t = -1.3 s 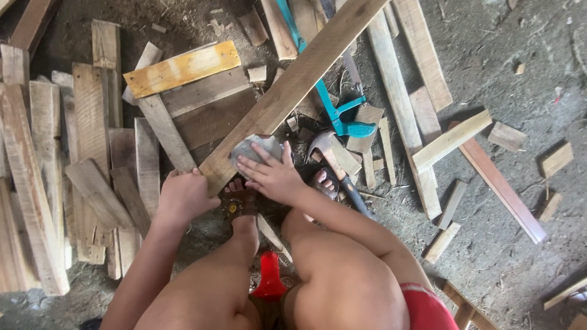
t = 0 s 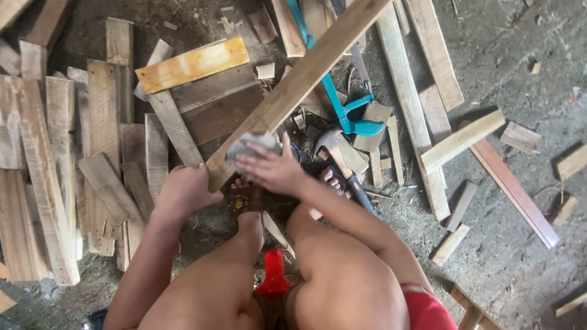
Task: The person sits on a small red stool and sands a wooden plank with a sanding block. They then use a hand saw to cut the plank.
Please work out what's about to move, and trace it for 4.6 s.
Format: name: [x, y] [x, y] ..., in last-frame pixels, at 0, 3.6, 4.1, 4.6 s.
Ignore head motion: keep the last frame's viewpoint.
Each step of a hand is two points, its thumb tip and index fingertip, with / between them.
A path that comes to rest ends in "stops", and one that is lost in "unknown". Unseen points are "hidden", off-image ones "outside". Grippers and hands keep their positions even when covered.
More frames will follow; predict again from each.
long wide wooden plank: [298, 82] [281, 110] [283, 113] [274, 116]
gray-white sandpaper piece: [252, 149] [289, 110] [317, 91] [305, 100]
left hand: [223, 198]/[202, 170] [222, 206]/[201, 217] [224, 208]/[202, 220] [210, 211]/[200, 217]
right hand: [253, 172]/[244, 156] [292, 139]/[270, 120] [313, 110]/[306, 94] [301, 126]/[289, 103]

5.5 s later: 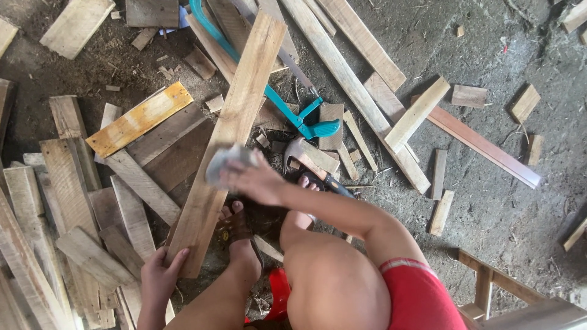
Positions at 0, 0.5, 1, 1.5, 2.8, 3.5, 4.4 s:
long wide wooden plank: [228, 142] [228, 144] [227, 147] [229, 144] [230, 143] [236, 133] [223, 143]
gray-white sandpaper piece: [229, 166] [245, 125] [248, 117] [230, 147] [257, 91] [289, 118] [259, 162]
left hand: [186, 252]/[173, 269] [187, 253]/[173, 270] [188, 253]/[175, 270] [188, 253]/[180, 267] [188, 251]/[184, 255] [219, 246]/[172, 222] [192, 238]/[191, 244]
right hand: [257, 185]/[219, 174] [248, 154]/[229, 141] [249, 143]/[237, 126] [259, 164]/[213, 163] [261, 115]/[248, 95] [293, 142]/[287, 128] [271, 185]/[259, 182]

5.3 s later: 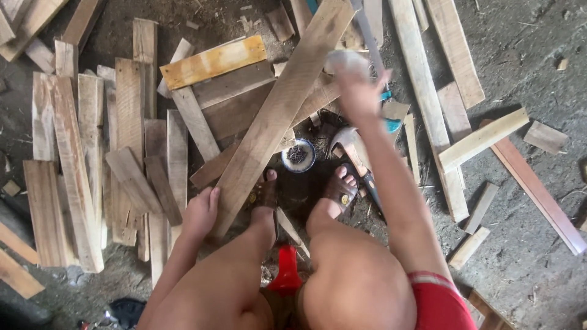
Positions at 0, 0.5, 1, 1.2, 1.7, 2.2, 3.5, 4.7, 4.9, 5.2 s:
long wide wooden plank: [280, 110] [240, 91] [133, 95] [139, 107] [143, 112] [148, 116] stops
gray-white sandpaper piece: [347, 64] [415, 121] [420, 147] [421, 150] stops
teal hacksaw: [365, 37] [365, 37] [365, 37] [365, 37] [365, 37] [370, 75] [438, 90] [332, 109] [344, 109] [343, 108]
narrow brown wooden strip: [298, 115] [298, 115] [298, 115] [298, 115] [298, 115] [298, 115] [282, 144] [263, 142] [262, 137] [262, 142]
left hand: [219, 191]/[218, 207] [184, 197]/[185, 207] [122, 198]/[130, 222] [126, 202]/[135, 221] [139, 205]/[137, 212] [221, 129]/[212, 108] [300, 130]/[292, 102] stops
right hand: [336, 94]/[322, 70] [408, 135]/[410, 123] [401, 151]/[411, 139] [395, 145]/[406, 132] [370, 136]/[387, 116] [349, 134]/[365, 120] [376, 146]/[375, 162] [361, 155]/[364, 171] [375, 175]/[380, 194] [393, 187]/[397, 214]

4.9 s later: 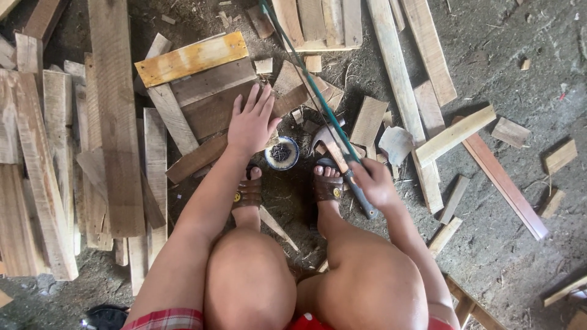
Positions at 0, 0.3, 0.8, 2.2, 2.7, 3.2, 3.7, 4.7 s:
teal hacksaw: [314, 89] [323, 99] [284, 59] [300, 61] [332, 99] [339, 93] [301, 57] [344, 98]
narrow brown wooden strip: [240, 128] [241, 135] [248, 134] [248, 131] [246, 129] [248, 132] [253, 127] [249, 131]
left hand: [280, 119]/[273, 97] [281, 119]/[271, 97] [280, 118]/[270, 100] [282, 121]/[284, 98] [283, 116]/[286, 94] [284, 118]/[286, 94] [282, 116]/[285, 92] [285, 118]/[288, 97]
right hand: [353, 166]/[358, 184] [370, 177]/[373, 203] [321, 123]/[330, 141] [336, 143]/[338, 154] [372, 176]/[374, 195] [376, 152]/[383, 174] [343, 126]/[348, 142] [387, 152]/[391, 187]

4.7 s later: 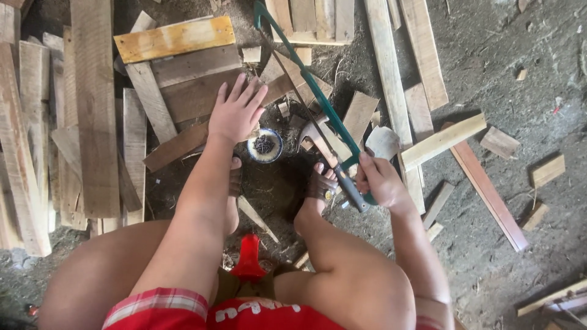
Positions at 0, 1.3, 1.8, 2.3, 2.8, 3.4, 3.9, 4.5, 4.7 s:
teal hacksaw: [316, 93] [331, 94] [325, 82] [267, 44] [291, 69] [298, 89] [310, 100] [296, 77] [297, 73]
narrow brown wooden strip: [227, 119] [226, 122] [228, 119] [226, 117] [227, 117] [232, 116] [226, 117] [204, 75] [206, 72]
left hand: [263, 109]/[268, 87] [262, 108]/[265, 86] [262, 107]/[264, 85] [261, 107]/[263, 84] [260, 104]/[261, 82] [256, 99]/[254, 76] [257, 100]/[256, 77] [241, 68]/[248, 42] [243, 68]/[247, 45]
right hand: [360, 152]/[361, 188] [392, 139]/[393, 178] [376, 111]/[384, 155] [308, 99]/[318, 128] [343, 141]/[343, 169] [365, 145]/[371, 181] [367, 170]/[366, 193] [342, 164]/[341, 184] [341, 159]/[342, 184]

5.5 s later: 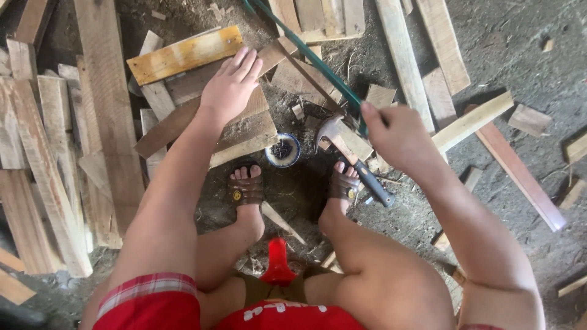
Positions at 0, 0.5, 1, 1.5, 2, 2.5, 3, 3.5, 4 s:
teal hacksaw: [307, 53] [279, 35] [308, 64] [320, 63] [275, 30] [276, 19] [323, 78] [308, 47] [277, 23]
right hand: [359, 107]/[376, 142] [310, 88]/[316, 113] [359, 139]/[369, 166] [374, 117]/[381, 155] [315, 102]/[320, 125] [315, 82]/[321, 113] [390, 156]/[388, 186] [374, 89]/[384, 137] [312, 63]/[320, 101]

